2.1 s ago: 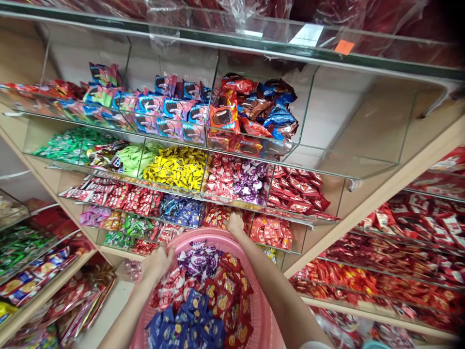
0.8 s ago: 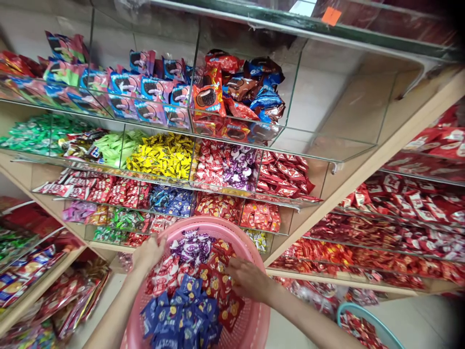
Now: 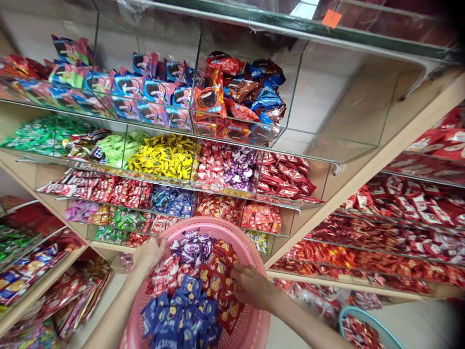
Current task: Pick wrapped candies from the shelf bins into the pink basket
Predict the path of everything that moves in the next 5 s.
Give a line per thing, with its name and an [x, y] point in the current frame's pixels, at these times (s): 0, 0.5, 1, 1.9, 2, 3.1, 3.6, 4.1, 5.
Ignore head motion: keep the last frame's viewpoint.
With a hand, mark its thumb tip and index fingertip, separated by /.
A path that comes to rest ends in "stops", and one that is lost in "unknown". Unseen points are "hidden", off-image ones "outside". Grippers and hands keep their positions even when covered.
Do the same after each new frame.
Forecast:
right hand: [237, 291]/[233, 284] [227, 248]/[227, 245] [231, 211]/[229, 211] [231, 214]/[229, 217] [231, 213]/[229, 217] [229, 268]/[224, 261] [207, 270]/[212, 251] [213, 274]/[213, 257] [221, 216]/[222, 215]

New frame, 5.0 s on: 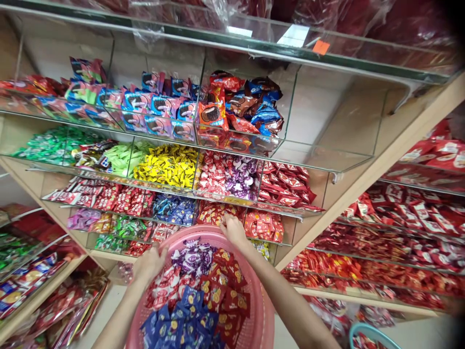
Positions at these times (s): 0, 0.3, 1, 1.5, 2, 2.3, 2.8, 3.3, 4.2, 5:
dark red wrapped candy: hidden hidden hidden hidden hidden hidden hidden hidden [219, 237] [215, 249]
right hand: [223, 224]/[223, 223] [213, 224]/[221, 219] [216, 218]/[220, 216] [233, 262]/[236, 255] [237, 256]/[236, 247] [233, 226]/[227, 226] [226, 229]/[227, 226] [226, 219]/[225, 220] [220, 245]/[222, 240] [216, 252]/[220, 228]

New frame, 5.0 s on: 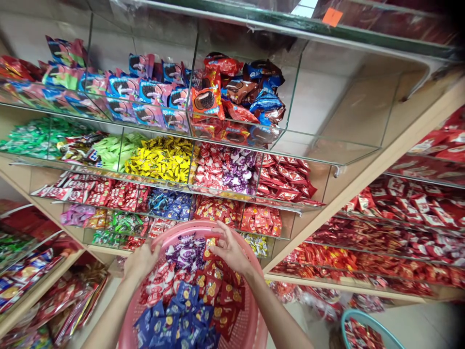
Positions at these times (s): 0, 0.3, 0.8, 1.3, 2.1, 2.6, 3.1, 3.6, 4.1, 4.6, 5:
dark red wrapped candy: hidden hidden hidden hidden hidden [222, 225] [231, 256] hidden hidden hidden hidden
dark red wrapped candy: hidden hidden hidden hidden hidden hidden hidden hidden hidden [225, 224] [232, 243]
right hand: [213, 248]/[217, 223] [211, 252]/[209, 243] [214, 264]/[208, 265] unknown

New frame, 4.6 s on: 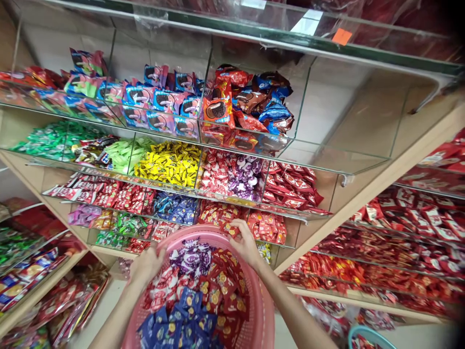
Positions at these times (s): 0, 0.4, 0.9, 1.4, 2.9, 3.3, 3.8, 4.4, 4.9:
dark red wrapped candy: [230, 230] [238, 249] [237, 268] hidden hidden hidden hidden hidden hidden
dark red wrapped candy: hidden hidden hidden hidden [229, 218] [232, 224] [218, 257] hidden hidden
right hand: [231, 236]/[229, 225] [236, 255]/[236, 243] [237, 271]/[237, 262] [234, 270]/[241, 265] [228, 218]/[228, 218] [231, 221]/[230, 224] [225, 277]/[220, 279] [205, 291]/[204, 285] [222, 218]/[220, 220]

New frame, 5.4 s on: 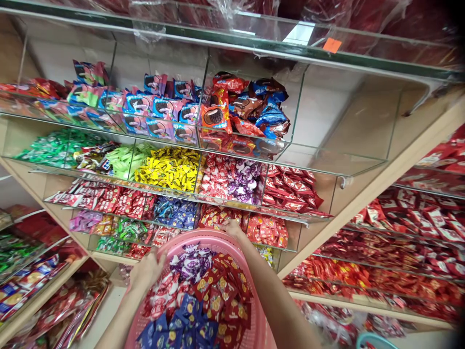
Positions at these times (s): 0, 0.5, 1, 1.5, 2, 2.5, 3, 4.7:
dark red wrapped candy: hidden [225, 225] [214, 271] hidden hidden hidden hidden hidden

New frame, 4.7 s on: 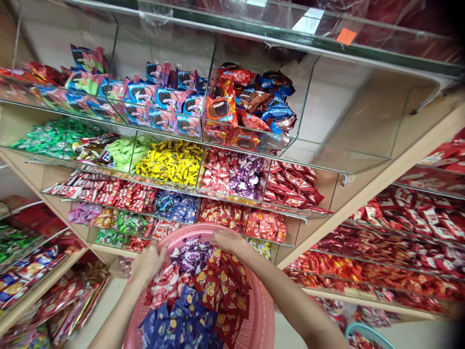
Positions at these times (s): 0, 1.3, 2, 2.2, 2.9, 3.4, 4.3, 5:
bunch of dark red wrapped candies: hidden hidden [217, 240] [220, 255] hidden hidden hidden hidden

